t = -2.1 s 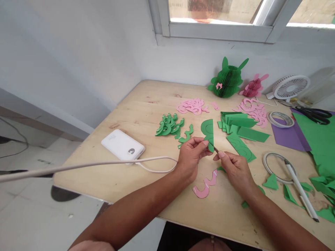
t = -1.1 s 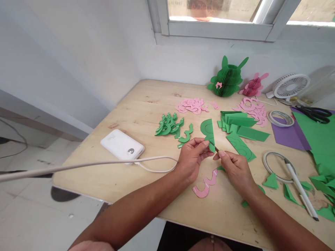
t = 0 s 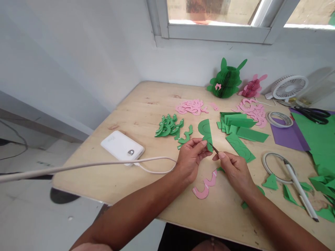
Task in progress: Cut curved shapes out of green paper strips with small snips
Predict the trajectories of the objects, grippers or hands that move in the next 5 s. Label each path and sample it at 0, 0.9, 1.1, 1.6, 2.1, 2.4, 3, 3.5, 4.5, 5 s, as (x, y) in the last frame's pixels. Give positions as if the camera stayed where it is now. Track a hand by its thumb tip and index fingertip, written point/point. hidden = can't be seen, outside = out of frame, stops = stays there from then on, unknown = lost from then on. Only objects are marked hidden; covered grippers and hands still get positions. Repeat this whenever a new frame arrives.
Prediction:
green scalloped paper piece: (206, 132) (219, 143) (219, 144) (222, 144) (222, 145) (218, 143) (214, 135) stops
small snips: (216, 151) (230, 150) (230, 150) (235, 150) (233, 149) (228, 148) (218, 149) stops
left hand: (210, 142)/(204, 143) (220, 152)/(215, 153) (220, 152)/(216, 154) (226, 159)/(220, 158) (219, 153)/(212, 154) (218, 151)/(211, 154) (209, 141)/(204, 143) (210, 140)/(205, 143) stops
right hand: (218, 153)/(214, 164) (220, 153)/(220, 158) (220, 153)/(220, 158) (224, 151)/(224, 155) (223, 151)/(227, 161) (220, 152)/(220, 157) (221, 152)/(217, 163) (219, 153)/(214, 162) stops

